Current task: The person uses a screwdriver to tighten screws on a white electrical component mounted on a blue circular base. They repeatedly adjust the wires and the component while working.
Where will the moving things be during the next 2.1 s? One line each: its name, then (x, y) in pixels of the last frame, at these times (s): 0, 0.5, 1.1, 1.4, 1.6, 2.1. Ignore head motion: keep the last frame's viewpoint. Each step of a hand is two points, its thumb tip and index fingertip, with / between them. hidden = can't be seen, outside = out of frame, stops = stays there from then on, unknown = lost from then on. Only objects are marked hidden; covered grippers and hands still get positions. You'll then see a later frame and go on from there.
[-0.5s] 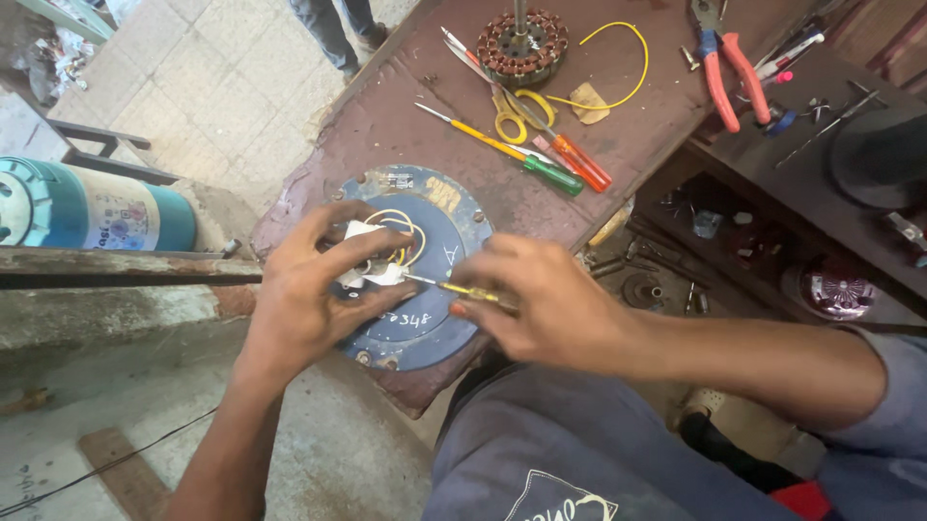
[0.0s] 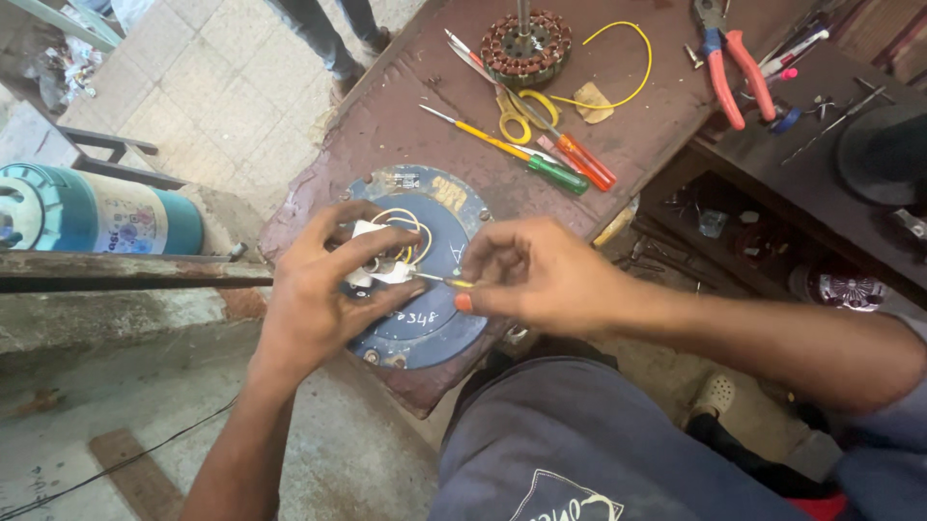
small yellow tester screwdriver: (463, 284) (463, 279) (457, 278) (519, 237) (546, 220) hidden
left hand: (418, 290)/(412, 232) (422, 288)/(412, 230) (420, 289)/(409, 231) (425, 292)/(398, 219) (424, 293)/(386, 218) (440, 480)/(433, 474)
right hand: (463, 302)/(468, 288) (461, 292)/(462, 284) (460, 291)/(453, 276) (524, 223)/(515, 206) (549, 219)/(538, 204) (534, 256)/(526, 220)

